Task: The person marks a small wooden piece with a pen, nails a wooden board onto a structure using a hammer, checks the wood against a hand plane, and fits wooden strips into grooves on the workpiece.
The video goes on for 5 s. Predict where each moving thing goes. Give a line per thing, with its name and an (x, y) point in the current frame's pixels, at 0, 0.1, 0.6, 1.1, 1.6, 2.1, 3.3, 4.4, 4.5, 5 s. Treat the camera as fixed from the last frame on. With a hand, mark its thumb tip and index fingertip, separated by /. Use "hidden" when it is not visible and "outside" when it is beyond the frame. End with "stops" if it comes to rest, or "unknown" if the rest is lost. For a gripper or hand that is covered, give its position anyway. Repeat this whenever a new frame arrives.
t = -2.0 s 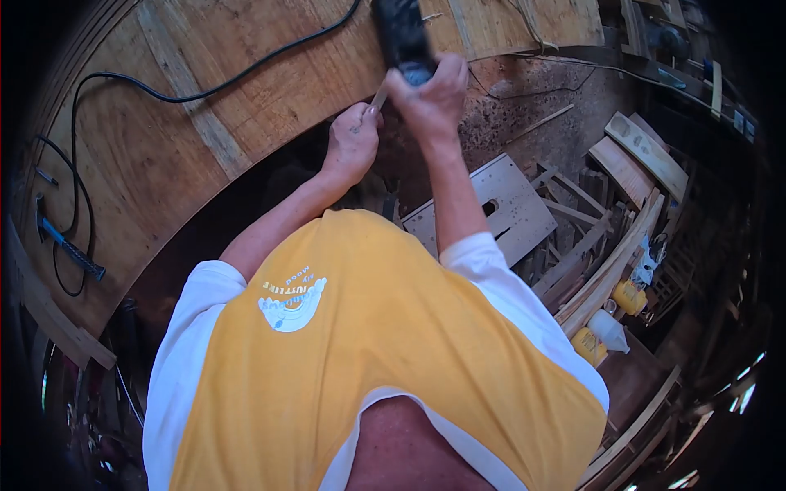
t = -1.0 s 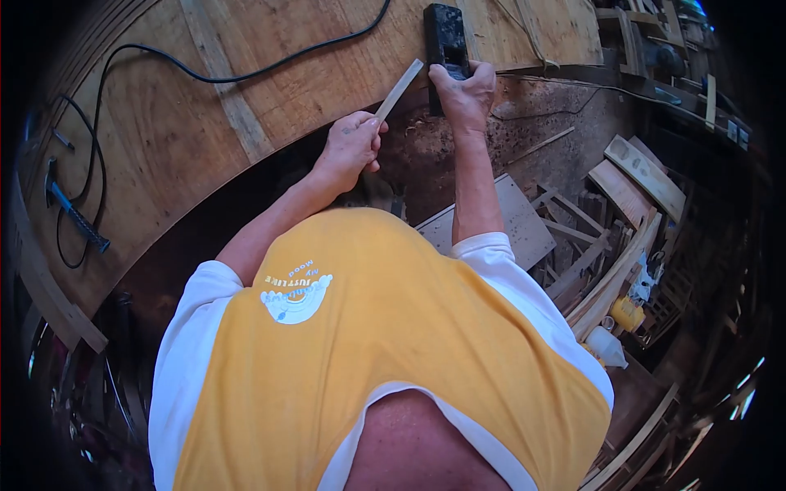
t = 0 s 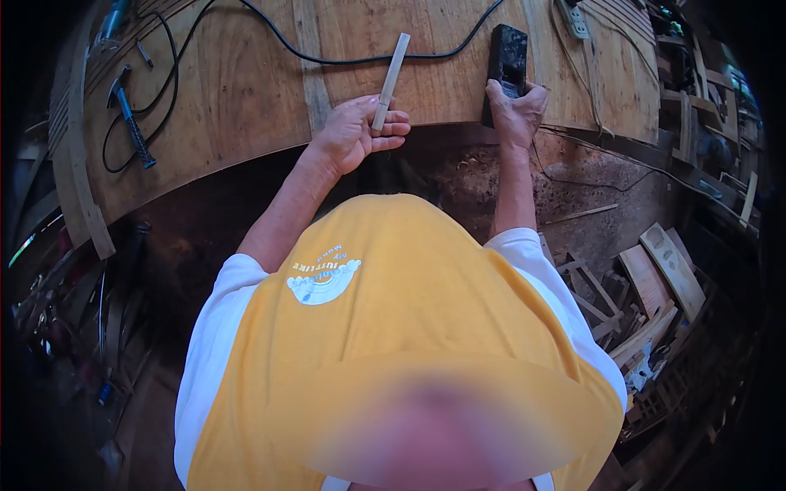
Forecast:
black hand plane: (506, 69) (507, 70) (513, 74) (517, 74) (521, 97) (539, 60) stops
thin wooden strip: (392, 81) (403, 84) (424, 77) (453, 111) (475, 116) (454, 110) (154, 184) (164, 149) (157, 141) (115, 171)
left hand: (376, 93)/(396, 107) (393, 100)/(403, 114) (395, 72)/(405, 62) (440, 128)/(443, 135) (462, 131)/(467, 144) (427, 132)/(435, 130) (130, 206)/(142, 192) (154, 187)/(163, 174) (159, 182)/(168, 171) (111, 204)/(117, 192)
right hand: (490, 83)/(525, 87) (493, 85)/(525, 88) (501, 88)/(528, 92) (506, 86)/(529, 92) (507, 112)/(533, 116) (525, 71)/(554, 77) (172, 137)/(175, 135) (170, 120)/(173, 120) (160, 142)/(164, 142) (126, 171)/(126, 167)

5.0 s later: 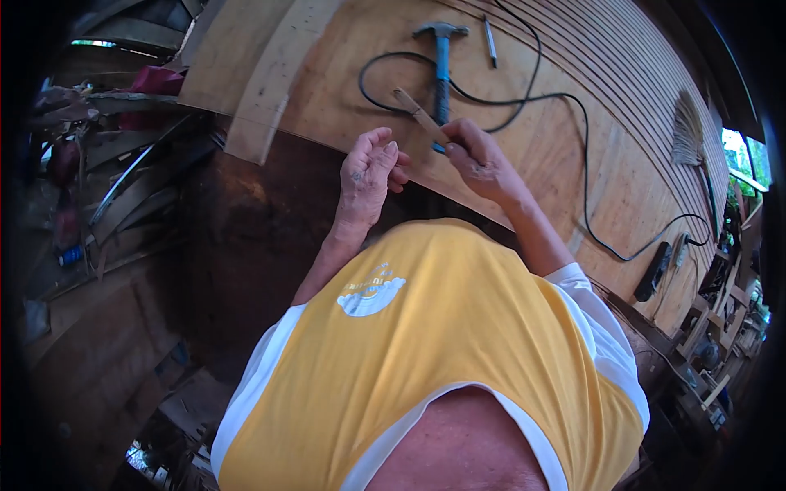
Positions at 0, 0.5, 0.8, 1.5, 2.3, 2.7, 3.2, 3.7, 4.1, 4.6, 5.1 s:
thin wooden strip: (424, 120) (375, 17) outside outside outside outside outside outside outside outside outside
blue-handled claw hammer: (442, 83) (442, 83) (442, 83) (442, 83) (442, 83) (442, 83) (442, 83) (456, 75) (396, 40) (346, 25) (372, 43)
left hand: (391, 145)/(393, 136) (255, 100)/(243, 89) (264, 98)/(250, 85) (270, 89)/(251, 78) (295, 11)/(297, 2) outside outside outside outside stops
right hand: (449, 143)/(445, 137) (393, 25)/(393, 20) (401, 1)/outside outside outside outside (413, 4)/outside (442, 91)/(456, 86) (390, 30)/(388, 34) (340, 10)/(339, 17) (356, 25)/(354, 31)

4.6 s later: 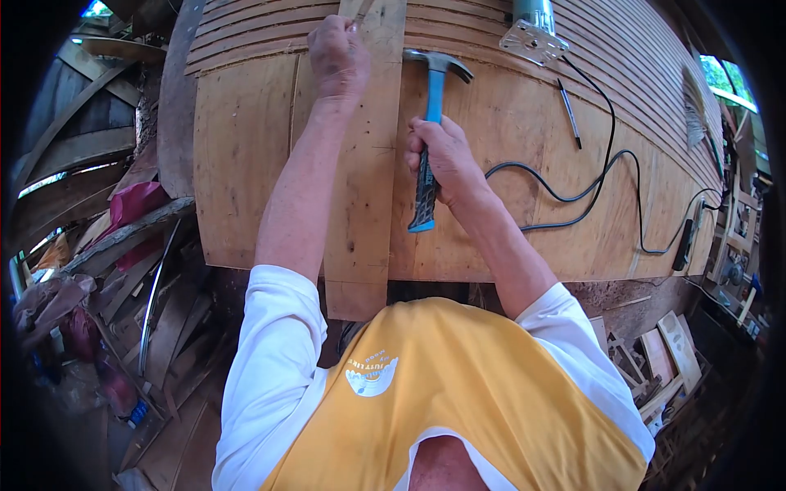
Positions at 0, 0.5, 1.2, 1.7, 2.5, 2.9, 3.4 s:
thin wooden strip: (365, 7) (347, 8) (444, 76) (445, 67) (450, 66) stops
blue-handled claw hammer: (431, 133) (471, 154) (522, 166) stops
left hand: (355, 26)/(352, 25) (349, 25)/(347, 24) (379, 81)/(385, 76) (406, 83)/(377, 49) (404, 96)/(355, 49) (404, 95)/(360, 55) (401, 99)/(349, 53)
right hand: (425, 117)/(424, 126) (460, 144)/(454, 148) (531, 140)/(543, 121) (474, 80)/(471, 69) (479, 73)/(474, 66) (475, 74)/(472, 66) (474, 76)/(477, 56)

